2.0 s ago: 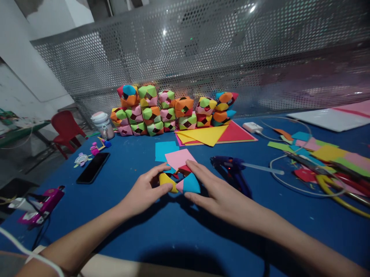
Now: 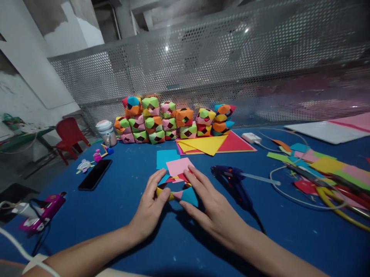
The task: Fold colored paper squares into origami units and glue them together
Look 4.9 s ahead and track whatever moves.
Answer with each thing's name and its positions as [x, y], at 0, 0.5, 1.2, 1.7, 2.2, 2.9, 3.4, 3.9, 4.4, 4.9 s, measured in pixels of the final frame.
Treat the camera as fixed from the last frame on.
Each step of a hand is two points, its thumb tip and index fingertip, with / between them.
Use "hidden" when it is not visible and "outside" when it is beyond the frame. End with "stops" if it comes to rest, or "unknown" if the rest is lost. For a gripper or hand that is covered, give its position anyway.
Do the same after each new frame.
multicolored partly assembled origami ball: [176, 191] [177, 192] [176, 188] [175, 192] [174, 193] [173, 194] [166, 197] [167, 194] [166, 191] [167, 194]
left hand: [168, 188]/[168, 171] [170, 193]/[170, 173] [162, 183]/[163, 168] [164, 187]/[165, 170] [163, 185]/[163, 170] [158, 186]/[164, 172] [151, 181]/[156, 171] [155, 180]/[160, 174] [156, 182]/[157, 174] [158, 182]/[159, 176]
right hand: [185, 201]/[183, 171] [185, 203]/[182, 172] [186, 201]/[185, 170] [186, 204]/[181, 174] [182, 205]/[183, 173] [178, 210]/[178, 175] [178, 206]/[174, 181] [178, 204]/[176, 179] [176, 200]/[177, 176] [175, 201]/[175, 177]

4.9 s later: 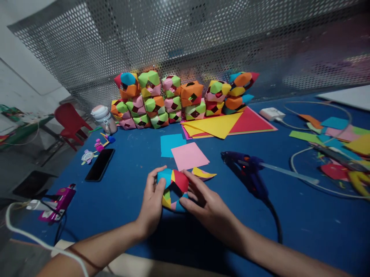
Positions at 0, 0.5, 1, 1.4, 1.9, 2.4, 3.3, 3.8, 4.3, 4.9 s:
left hand: [163, 178]/[163, 169] [171, 187]/[168, 173] [172, 182]/[170, 173] [170, 178]/[170, 170] [173, 185]/[165, 166] [170, 181]/[170, 170] [172, 192]/[171, 172] unknown
right hand: [182, 196]/[180, 170] [186, 192]/[179, 176] [185, 195]/[180, 170] [190, 210]/[181, 170] [186, 208]/[181, 171] [185, 209]/[180, 174] [187, 209]/[179, 175] [185, 205]/[180, 173] [185, 199]/[180, 174] [185, 191]/[179, 179]

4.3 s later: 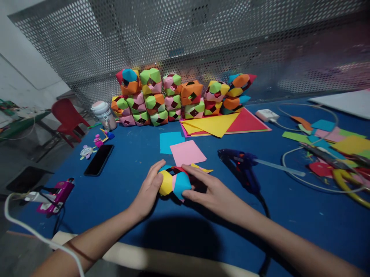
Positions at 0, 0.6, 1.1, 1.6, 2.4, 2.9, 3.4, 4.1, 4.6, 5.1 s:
multicolored partly assembled origami ball: [175, 182] [174, 185] [172, 183] [142, 156] [145, 142] stops
yellow and pink folded origami unit: [200, 169] [200, 169] [200, 169] [197, 171] [192, 176] [165, 173] [145, 160] stops
pink paper square: [187, 153] [187, 153] [187, 153] [187, 153] [187, 153] [187, 153] [186, 156] [187, 157] [186, 155] [185, 172]
right hand: [183, 191]/[178, 168] [184, 183]/[177, 172] [180, 177]/[172, 173] [204, 156]/[193, 155] [205, 185]/[196, 183] [203, 185]/[192, 177] [189, 168]/[188, 169] [188, 179]/[185, 177] [192, 172]/[188, 164] [195, 163]/[194, 160]

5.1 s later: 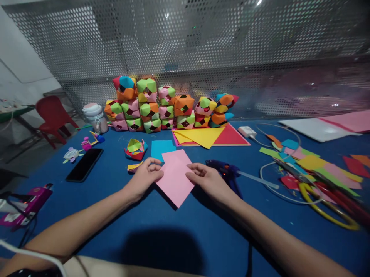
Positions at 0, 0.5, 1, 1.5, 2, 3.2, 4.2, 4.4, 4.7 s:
pink paper square: [176, 182] [176, 187] [178, 195] [175, 200] [175, 199] [177, 199] stops
left hand: [165, 174]/[162, 166] [164, 180]/[164, 173] [164, 187]/[172, 181] [162, 186]/[166, 190] [161, 183]/[166, 189] [161, 183]/[167, 188] [170, 192]/[169, 193] [177, 199]/[175, 194] [175, 200]/[173, 195]
right hand: [186, 173]/[184, 170] [196, 176]/[193, 180] [190, 186]/[186, 190] [187, 206]/[180, 202] [188, 207]/[180, 206] [188, 213]/[183, 214] [190, 214]/[189, 219] [192, 210]/[180, 206] [188, 205]/[180, 198]

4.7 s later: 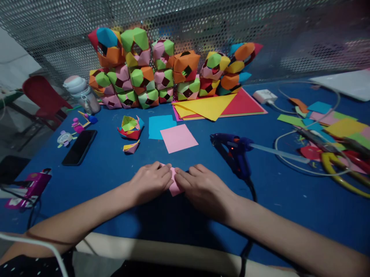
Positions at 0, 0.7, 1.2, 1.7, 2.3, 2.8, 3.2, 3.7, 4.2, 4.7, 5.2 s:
pink paper square: [175, 181] [179, 179] [181, 179] [181, 165] [186, 177] [185, 183] [184, 183] [184, 180] stops
left hand: [172, 179]/[171, 174] [171, 179]/[163, 173] [175, 186]/[178, 171] [169, 167]/[168, 170] [165, 169]/[168, 173] [164, 171]/[167, 175] [162, 172]/[167, 176] [163, 167]/[167, 171] [162, 167]/[168, 171] [163, 167]/[167, 171] [163, 160]/[169, 162]
right hand: [187, 183]/[178, 177] [219, 190]/[213, 193] [192, 185]/[185, 169] [191, 168]/[188, 154] [195, 171]/[195, 173] [195, 182]/[194, 184] [195, 185]/[195, 189] [194, 181]/[192, 184] [194, 185]/[194, 188] [196, 184]/[194, 189] [199, 189]/[195, 192]

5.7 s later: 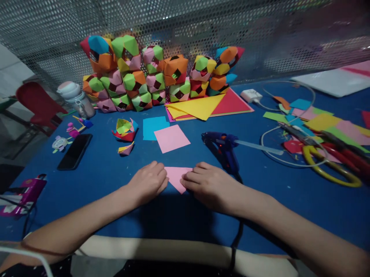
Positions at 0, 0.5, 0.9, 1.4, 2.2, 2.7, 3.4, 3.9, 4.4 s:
pink paper square: [177, 177] [176, 177] [181, 176] [180, 176] [169, 172] [172, 166] [176, 164] stops
left hand: [170, 178]/[165, 179] [178, 185]/[170, 172] [176, 184]/[166, 174] [173, 184]/[173, 173] [172, 176]/[174, 171] [167, 159]/[168, 162] [166, 157]/[163, 156] [171, 160]/[165, 151] [173, 164]/[171, 153]
right hand: [193, 187]/[186, 188] [189, 176]/[181, 170] [209, 177]/[206, 177] [196, 170]/[196, 171] [185, 171]/[178, 169] [182, 168]/[178, 145] [183, 160]/[181, 149] [181, 160]/[181, 155] [181, 163]/[177, 156]

